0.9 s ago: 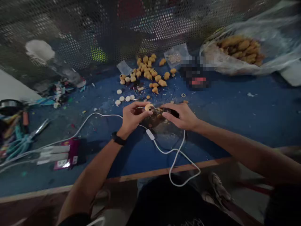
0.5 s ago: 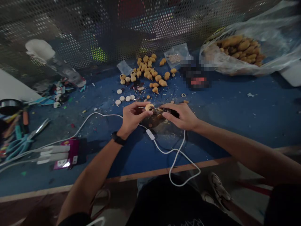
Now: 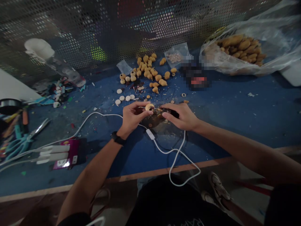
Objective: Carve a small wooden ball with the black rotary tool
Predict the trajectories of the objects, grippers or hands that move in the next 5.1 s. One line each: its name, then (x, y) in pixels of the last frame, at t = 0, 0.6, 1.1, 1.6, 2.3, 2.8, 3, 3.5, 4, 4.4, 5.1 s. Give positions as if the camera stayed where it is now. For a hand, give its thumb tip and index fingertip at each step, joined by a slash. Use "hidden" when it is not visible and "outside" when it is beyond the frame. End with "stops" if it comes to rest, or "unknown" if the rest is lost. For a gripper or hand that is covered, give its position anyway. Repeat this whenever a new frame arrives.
left hand: (154, 113)/(150, 104) (154, 111)/(150, 103) (153, 111)/(149, 103) (154, 112)/(150, 103) (154, 112)/(150, 103) (154, 112)/(150, 104) (154, 111)/(150, 103) (154, 112)/(149, 103) (150, 108)/(150, 101) (149, 108)/(148, 100) (152, 110)/(148, 101)

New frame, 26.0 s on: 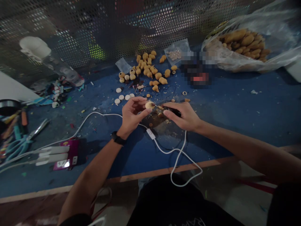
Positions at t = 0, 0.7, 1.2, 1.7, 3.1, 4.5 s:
small pale wooden ball: (150, 105) (150, 105) (145, 101) (146, 102) (144, 102) (150, 106)
black rotary tool with white cord: (173, 111) (172, 112) (172, 110) (172, 110) (176, 105) (172, 110)
left hand: (153, 111)/(145, 101) (153, 110)/(145, 101) (143, 100)/(144, 97) (147, 101)/(147, 98) (143, 102)/(143, 97) (152, 110)/(142, 100)
right hand: (164, 112)/(159, 110) (163, 112)/(159, 111) (164, 111)/(160, 104) (164, 111)/(160, 105) (167, 105)/(164, 104) (163, 110)/(159, 112)

